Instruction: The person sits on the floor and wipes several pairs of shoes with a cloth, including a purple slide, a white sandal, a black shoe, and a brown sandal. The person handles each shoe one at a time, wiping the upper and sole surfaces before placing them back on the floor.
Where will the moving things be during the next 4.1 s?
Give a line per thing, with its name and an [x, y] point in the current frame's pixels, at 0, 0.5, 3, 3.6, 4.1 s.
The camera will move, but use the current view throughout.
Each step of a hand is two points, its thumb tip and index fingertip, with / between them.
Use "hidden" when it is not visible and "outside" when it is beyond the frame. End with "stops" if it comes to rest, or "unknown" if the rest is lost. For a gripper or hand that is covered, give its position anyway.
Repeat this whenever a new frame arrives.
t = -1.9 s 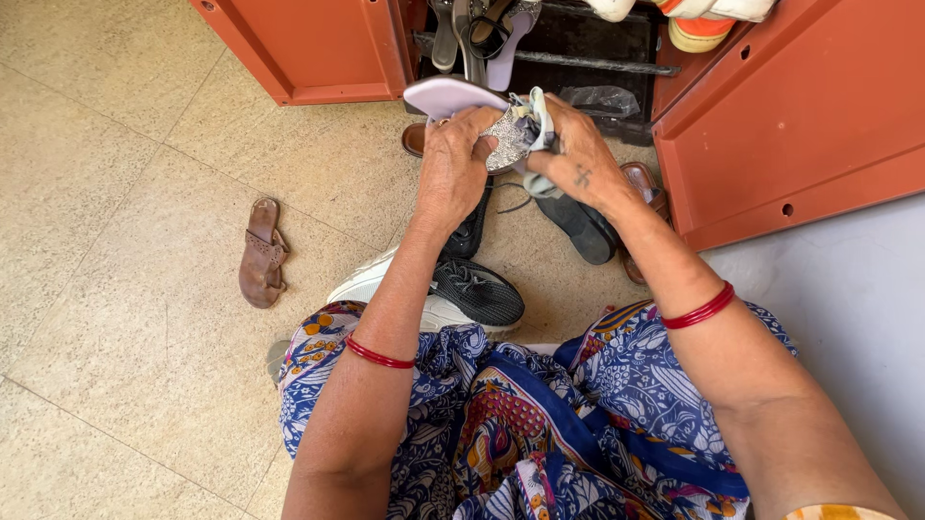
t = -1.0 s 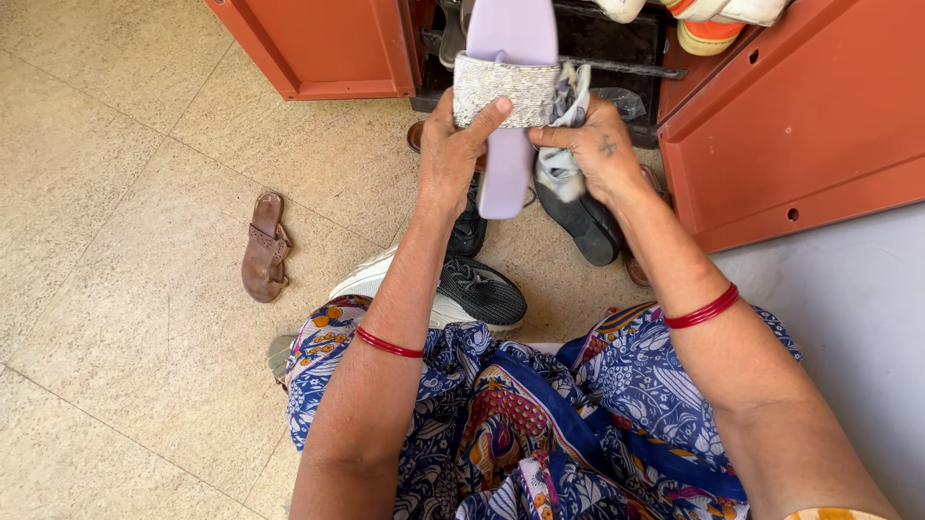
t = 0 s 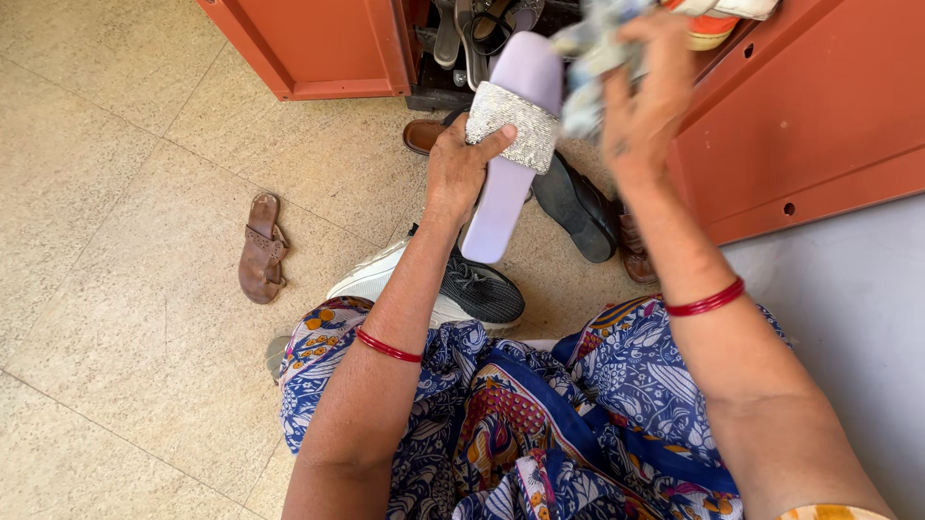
purple slide with glittery silver strap: [512, 147] [472, 128] hidden hidden [487, 16]
pale blue patterned cloth: [596, 61] [544, 138] [519, 109] [509, 155] [511, 131]
brown leather sandal with wide strap: [431, 137] [431, 137] [431, 137] [453, 73] outside
left hand: [511, 134]/[499, 132] [453, 103]/[452, 108] [465, 111]/[462, 109] [492, 142]/[487, 144] [479, 85]/[478, 96]
right hand: [595, 61]/[602, 40] [554, 133]/[545, 109] [556, 82]/[542, 78] [517, 144]/[508, 147] [524, 151]/[516, 137]

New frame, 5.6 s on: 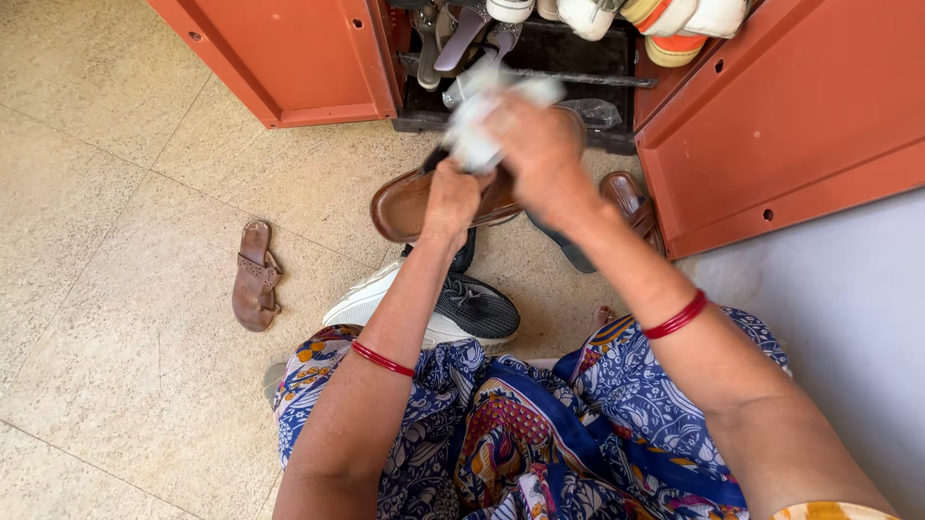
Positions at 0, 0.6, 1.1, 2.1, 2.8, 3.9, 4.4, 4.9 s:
pale blue patterned cloth: [487, 113] [502, 108] [533, 86] [497, 138] [520, 117] [494, 126] [552, 93] [542, 108]
brown leather sandal with wide strap: [470, 185] [462, 182] [477, 141] [444, 121] [462, 121] [472, 161] [509, 116] [482, 121]
left hand: [489, 164]/[494, 139] [478, 148]/[491, 139] [455, 128]/[467, 112] [401, 98]/[425, 101] [441, 110]/[449, 105] [515, 220]/[492, 215] [495, 165]/[491, 134] [497, 154]/[433, 118]
right hand: [527, 145]/[495, 114] [530, 149]/[495, 115] [551, 137]/[523, 113] [530, 149]/[501, 160] [553, 125]/[529, 127] [511, 145]/[492, 121] [543, 121]/[552, 102] [531, 131]/[535, 115]

